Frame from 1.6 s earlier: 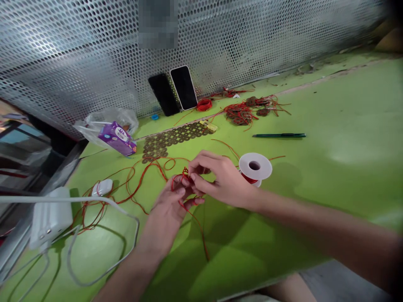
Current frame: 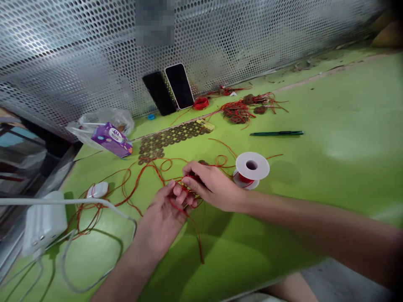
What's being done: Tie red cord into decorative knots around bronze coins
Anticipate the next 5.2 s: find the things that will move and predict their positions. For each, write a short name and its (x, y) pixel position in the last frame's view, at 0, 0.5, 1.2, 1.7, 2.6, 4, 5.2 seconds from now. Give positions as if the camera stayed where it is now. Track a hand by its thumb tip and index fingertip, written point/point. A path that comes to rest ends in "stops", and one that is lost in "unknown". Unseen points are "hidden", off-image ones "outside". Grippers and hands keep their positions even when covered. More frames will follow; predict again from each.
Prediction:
left hand: (176, 184)/(176, 196) (178, 184)/(179, 193) (186, 187)/(186, 185) (182, 200)/(176, 199) (185, 211)/(180, 200) (197, 197)/(188, 192) (186, 197)/(176, 192)
right hand: (182, 181)/(185, 182) (185, 183)/(184, 183) (191, 185)/(183, 181) (191, 190)/(182, 183) (197, 190)/(184, 182) (205, 193)/(204, 199) (191, 191)/(194, 192)

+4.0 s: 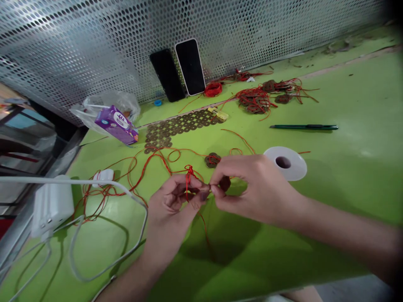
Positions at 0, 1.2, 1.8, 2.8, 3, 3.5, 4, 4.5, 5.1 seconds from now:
red cord with woven loops: (191, 179) (191, 180) (183, 175) (201, 174) (192, 169) (189, 172) (180, 170) (175, 170) (177, 173)
white spool of red cord: (285, 165) (285, 165) (285, 165) (278, 155) (267, 150) (274, 143) (269, 160) stops
left hand: (211, 194)/(200, 187) (201, 194)/(189, 187) (174, 181)/(166, 172) (209, 207)/(207, 184) (207, 204)/(201, 177) (191, 185)/(190, 175) (161, 173)/(164, 149) (181, 180)/(167, 155) (183, 177)/(174, 160)
right hand: (220, 189)/(220, 197) (207, 187)/(208, 188) (214, 182)/(212, 184) (222, 178)/(222, 183) (220, 177)/(217, 181) (224, 163)/(223, 163) (204, 178)/(198, 174) (194, 193)/(190, 186) (201, 191)/(193, 183)

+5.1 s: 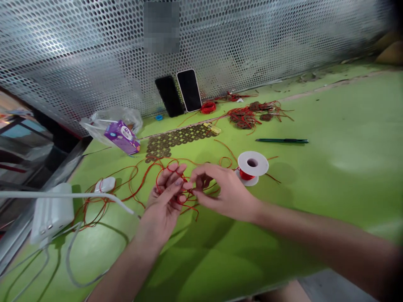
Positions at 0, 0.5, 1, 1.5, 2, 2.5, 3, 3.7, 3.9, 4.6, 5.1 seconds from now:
red cord with woven loops: (178, 178) (184, 180) (185, 180) (189, 177) (187, 179) (172, 172) (185, 179) (188, 180) (187, 177) (194, 180) (185, 173)
white spool of red cord: (251, 168) (251, 168) (251, 168) (251, 168) (251, 168) (251, 168) (252, 159) (241, 157) (240, 150) (239, 152) (228, 145)
left hand: (182, 182)/(175, 167) (183, 179)/(177, 166) (191, 182)/(190, 170) (184, 186)/(188, 160) (191, 195)/(181, 157) (167, 190)/(155, 150) (196, 205)/(189, 161) (194, 205)/(193, 165) (176, 200)/(184, 168) (205, 201)/(201, 166) (157, 189)/(168, 162)
right hand: (197, 193)/(190, 186) (201, 190)/(187, 185) (193, 190)/(187, 185) (197, 188)/(192, 183) (198, 190)/(190, 178) (205, 189)/(209, 192) (214, 187)/(214, 191) (217, 190)/(212, 197) (217, 183)/(216, 188) (217, 185)/(215, 190) (215, 173)/(216, 176)

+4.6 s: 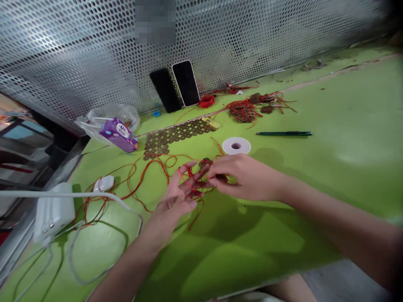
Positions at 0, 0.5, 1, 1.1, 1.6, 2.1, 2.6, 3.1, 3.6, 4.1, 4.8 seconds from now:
red cord with woven loops: (191, 178) (180, 170) (201, 189) (199, 185) (198, 182) (192, 176) (195, 176) (192, 175) (193, 177) (194, 179) (190, 175)
white spool of red cord: (236, 148) (225, 140) (227, 151) stops
left hand: (202, 199)/(197, 163) (149, 189)/(160, 160) (208, 208)/(214, 175) (202, 207)/(206, 168) (166, 201)/(181, 168) (198, 216)/(198, 181) (187, 203)/(197, 176) (182, 203)/(193, 171) (194, 197)/(194, 188) (195, 199)/(194, 196) (172, 192)/(174, 185)
right hand: (214, 181)/(213, 187) (213, 169)/(214, 172) (213, 172)/(216, 179) (212, 175)/(211, 179) (215, 170)/(206, 171) (206, 174)/(203, 176) (210, 172)/(206, 174) (201, 181)/(202, 180) (207, 178)/(205, 180) (202, 189)/(203, 185) (206, 178)/(202, 177)

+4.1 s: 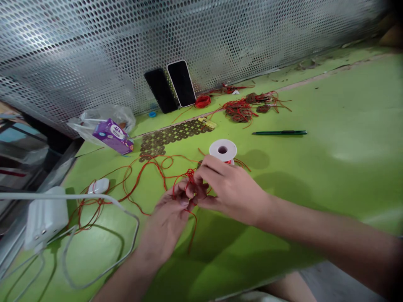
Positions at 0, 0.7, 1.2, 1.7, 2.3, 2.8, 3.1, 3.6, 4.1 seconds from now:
left hand: (191, 201)/(190, 199) (167, 195)/(169, 188) (176, 204)/(187, 181) (182, 186)/(183, 188) (190, 192)/(189, 189) (180, 191)/(183, 192) (161, 187)/(162, 176) (164, 192)/(164, 175) (169, 189)/(171, 176)
right hand: (198, 191)/(200, 187) (202, 180)/(198, 179) (193, 196)/(196, 189) (202, 189)/(203, 188) (200, 191)/(204, 189) (203, 191)/(205, 188) (207, 179)/(199, 177) (200, 199)/(198, 197) (203, 199)/(204, 199)

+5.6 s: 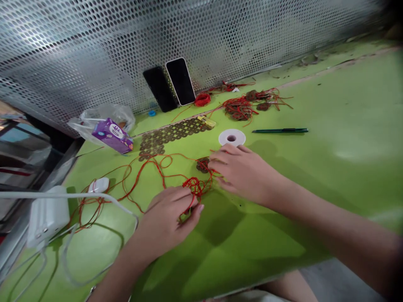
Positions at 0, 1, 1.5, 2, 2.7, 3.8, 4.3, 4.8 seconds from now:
red cord with woven loops: (193, 186) (187, 174) (194, 181) (188, 182) (177, 175) (162, 172) (174, 173) (172, 172)
white spool of red cord: (232, 140) (230, 152) (230, 152) (231, 148) (222, 155) hidden (212, 187) (212, 187)
left hand: (198, 205)/(189, 218) (190, 188)/(194, 180) (184, 192)/(193, 174) (197, 201)/(194, 175) (180, 195)/(170, 161) unknown
right hand: (216, 176)/(213, 173) (208, 184)/(209, 191) (206, 190)/(207, 194) (206, 183)/(207, 186) (206, 184)/(205, 185) (202, 188)/(196, 185) (204, 186)/(199, 183) (195, 186)/(192, 182)

